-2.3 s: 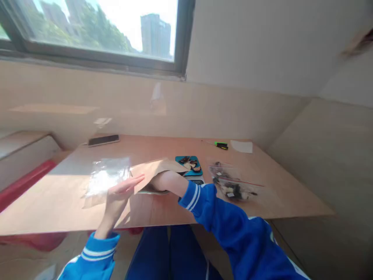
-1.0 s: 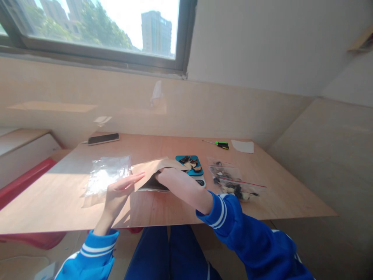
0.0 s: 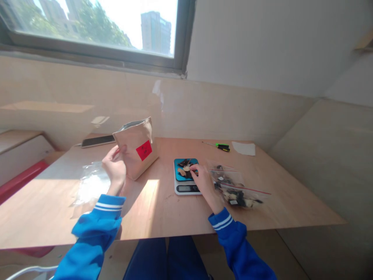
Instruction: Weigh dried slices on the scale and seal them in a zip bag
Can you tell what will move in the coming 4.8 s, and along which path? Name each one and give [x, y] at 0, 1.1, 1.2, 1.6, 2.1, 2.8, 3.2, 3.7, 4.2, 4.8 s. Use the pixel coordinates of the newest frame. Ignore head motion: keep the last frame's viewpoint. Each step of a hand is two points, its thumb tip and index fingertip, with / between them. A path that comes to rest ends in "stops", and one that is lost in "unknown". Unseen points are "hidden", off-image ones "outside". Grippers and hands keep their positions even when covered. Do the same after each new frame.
clear zip bag with red seal: [93, 185] [101, 183] [101, 184] [136, 193] [156, 195] [161, 204] [165, 213] [157, 202] [162, 205] [161, 204]
left hand: [127, 148]/[125, 145] [116, 183]/[116, 182] [112, 181]/[112, 181] [148, 207]/[150, 196] [163, 217]/[165, 201] [167, 227]/[170, 209] [151, 222]/[158, 215] [151, 199]/[148, 188] [151, 202]/[150, 190] [151, 201]/[147, 194]
right hand: [192, 171]/[189, 171] [221, 217]/[214, 215] [216, 220]/[210, 219] [167, 216]/[166, 200] [173, 212]/[170, 208] [171, 214]/[168, 213] [184, 205]/[182, 207] [187, 174]/[187, 167] [190, 175]/[185, 172] [194, 169]/[192, 166]

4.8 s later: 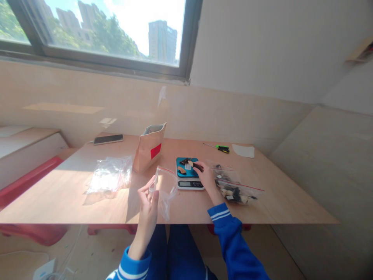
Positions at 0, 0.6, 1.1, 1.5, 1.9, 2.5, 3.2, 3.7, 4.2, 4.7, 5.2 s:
portion of dark and tan dried slices: [191, 166] [184, 163] [164, 176] [184, 163] [188, 166] [188, 167] [195, 160] [179, 159] [166, 182] [161, 184] [162, 190]
left hand: [156, 189]/[153, 185] [163, 185]/[159, 177] [159, 187]/[158, 176] [154, 187]/[154, 176] [153, 187]/[152, 178] [154, 186]/[152, 179] [154, 186]/[150, 186] [156, 185]/[153, 182] [154, 186]/[152, 183] [150, 188]/[147, 188] [148, 189]/[148, 185]
right hand: [195, 167]/[193, 164] [187, 161]/[187, 158] [172, 167]/[169, 162] [179, 169]/[189, 157] [187, 168]/[186, 161] [189, 170]/[187, 165] [193, 162]/[192, 160] [183, 164]/[182, 162] [172, 169]/[169, 166] [188, 166]/[187, 164] [182, 170]/[174, 161]

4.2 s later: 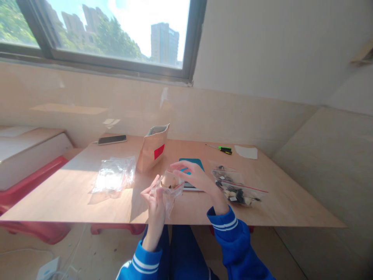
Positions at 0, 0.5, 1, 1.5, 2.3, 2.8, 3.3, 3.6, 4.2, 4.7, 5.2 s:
clear zip bag with red seal: [170, 190] [167, 190] [168, 194] [170, 207] [184, 204] [175, 207] [185, 205] [185, 207] [183, 210] stops
portion of dark and tan dried slices: [170, 182] [164, 185] [165, 191] [173, 207] [185, 208] [174, 212] [186, 207] [185, 211] [183, 215] [185, 211] [182, 213]
left hand: [158, 186]/[156, 183] [153, 188]/[151, 188] [152, 189]/[152, 185] [173, 197]/[167, 185] [162, 192]/[164, 192] [154, 195]/[156, 194] [163, 192]/[165, 190] [160, 193]/[160, 193] [156, 195]/[155, 196] [161, 193]/[163, 193] [161, 195]/[161, 198]
right hand: [176, 170]/[172, 166] [190, 167]/[189, 164] [185, 170]/[178, 162] [184, 196]/[183, 187] [194, 199]/[197, 195] [196, 198]/[190, 198] [208, 192]/[206, 191] [210, 194]/[203, 194] [208, 195]/[204, 197] [212, 194]/[205, 196] [200, 195]/[198, 196]

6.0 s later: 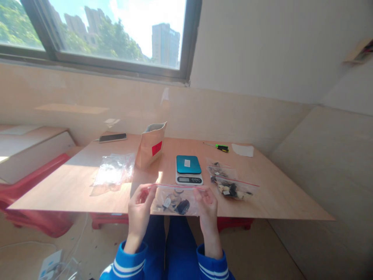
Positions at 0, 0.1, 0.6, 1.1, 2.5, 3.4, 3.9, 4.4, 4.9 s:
left hand: [155, 186]/[154, 188] [155, 185]/[154, 189] [163, 188]/[162, 189] [161, 189]/[160, 190] [167, 192]/[166, 194] [166, 193]/[165, 195] [170, 194]/[170, 193] [172, 195]/[172, 197] [171, 195]/[171, 196]
right hand: [195, 188]/[194, 191] [195, 188]/[195, 190] [193, 189]/[188, 189] [192, 189]/[190, 192] [188, 195]/[187, 196] [185, 197]/[182, 191] [186, 195]/[184, 197] [189, 194]/[185, 198] [186, 194]/[183, 196]

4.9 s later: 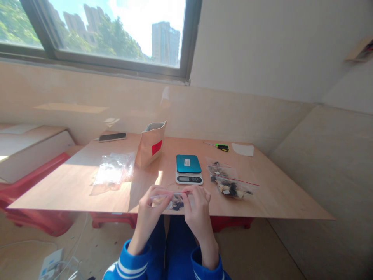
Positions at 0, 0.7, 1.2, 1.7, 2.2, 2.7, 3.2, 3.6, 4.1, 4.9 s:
clear zip bag with red seal: [176, 201] [176, 203] [176, 203] [174, 203] [175, 202] [171, 202] stops
portion of dark and tan dried slices: [177, 203] [179, 206] [178, 206] [176, 208] [177, 206] [172, 206] [172, 205] [169, 205] stops
left hand: [171, 195]/[170, 196] [175, 197]/[176, 199] [172, 196]/[174, 196] [169, 196]/[170, 198] [173, 197]/[173, 200] [165, 192]/[166, 195] [163, 192]/[164, 193] [157, 189]/[157, 190] stops
right hand: [186, 193]/[182, 195] [186, 194]/[182, 200] [182, 196]/[180, 198] [181, 196]/[180, 200] [185, 193]/[182, 198] [178, 193]/[177, 197] stops

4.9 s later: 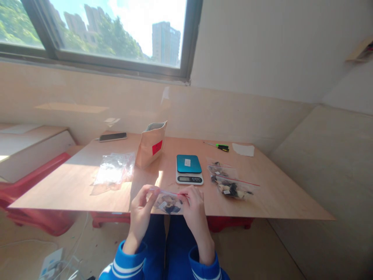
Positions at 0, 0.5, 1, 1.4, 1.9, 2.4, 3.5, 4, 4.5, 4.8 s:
clear zip bag with red seal: [169, 201] [171, 202] [172, 202] [173, 203] [172, 202] [166, 202] [163, 201] [176, 200] [230, 196] [230, 191]
portion of dark and tan dried slices: [170, 205] [172, 208] [173, 206] [173, 206] [173, 203] [167, 204] [164, 204] [180, 202] [230, 201] [229, 195]
left hand: [157, 191]/[158, 192] [164, 193]/[165, 191] [167, 196]/[167, 197] [167, 195]/[167, 197] [157, 190]/[162, 194] [146, 188]/[154, 190] [139, 186]/[145, 189] [149, 187]/[157, 187] [138, 185]/[152, 188] [139, 184]/[152, 188]
right hand: [181, 192]/[178, 198] [184, 193]/[180, 199] [179, 195]/[176, 199] [179, 194]/[177, 199] [186, 192]/[182, 199] [180, 196]/[179, 194] [184, 192]/[182, 199] [199, 188]/[194, 194] [251, 186]/[246, 192] [257, 184]/[265, 189]

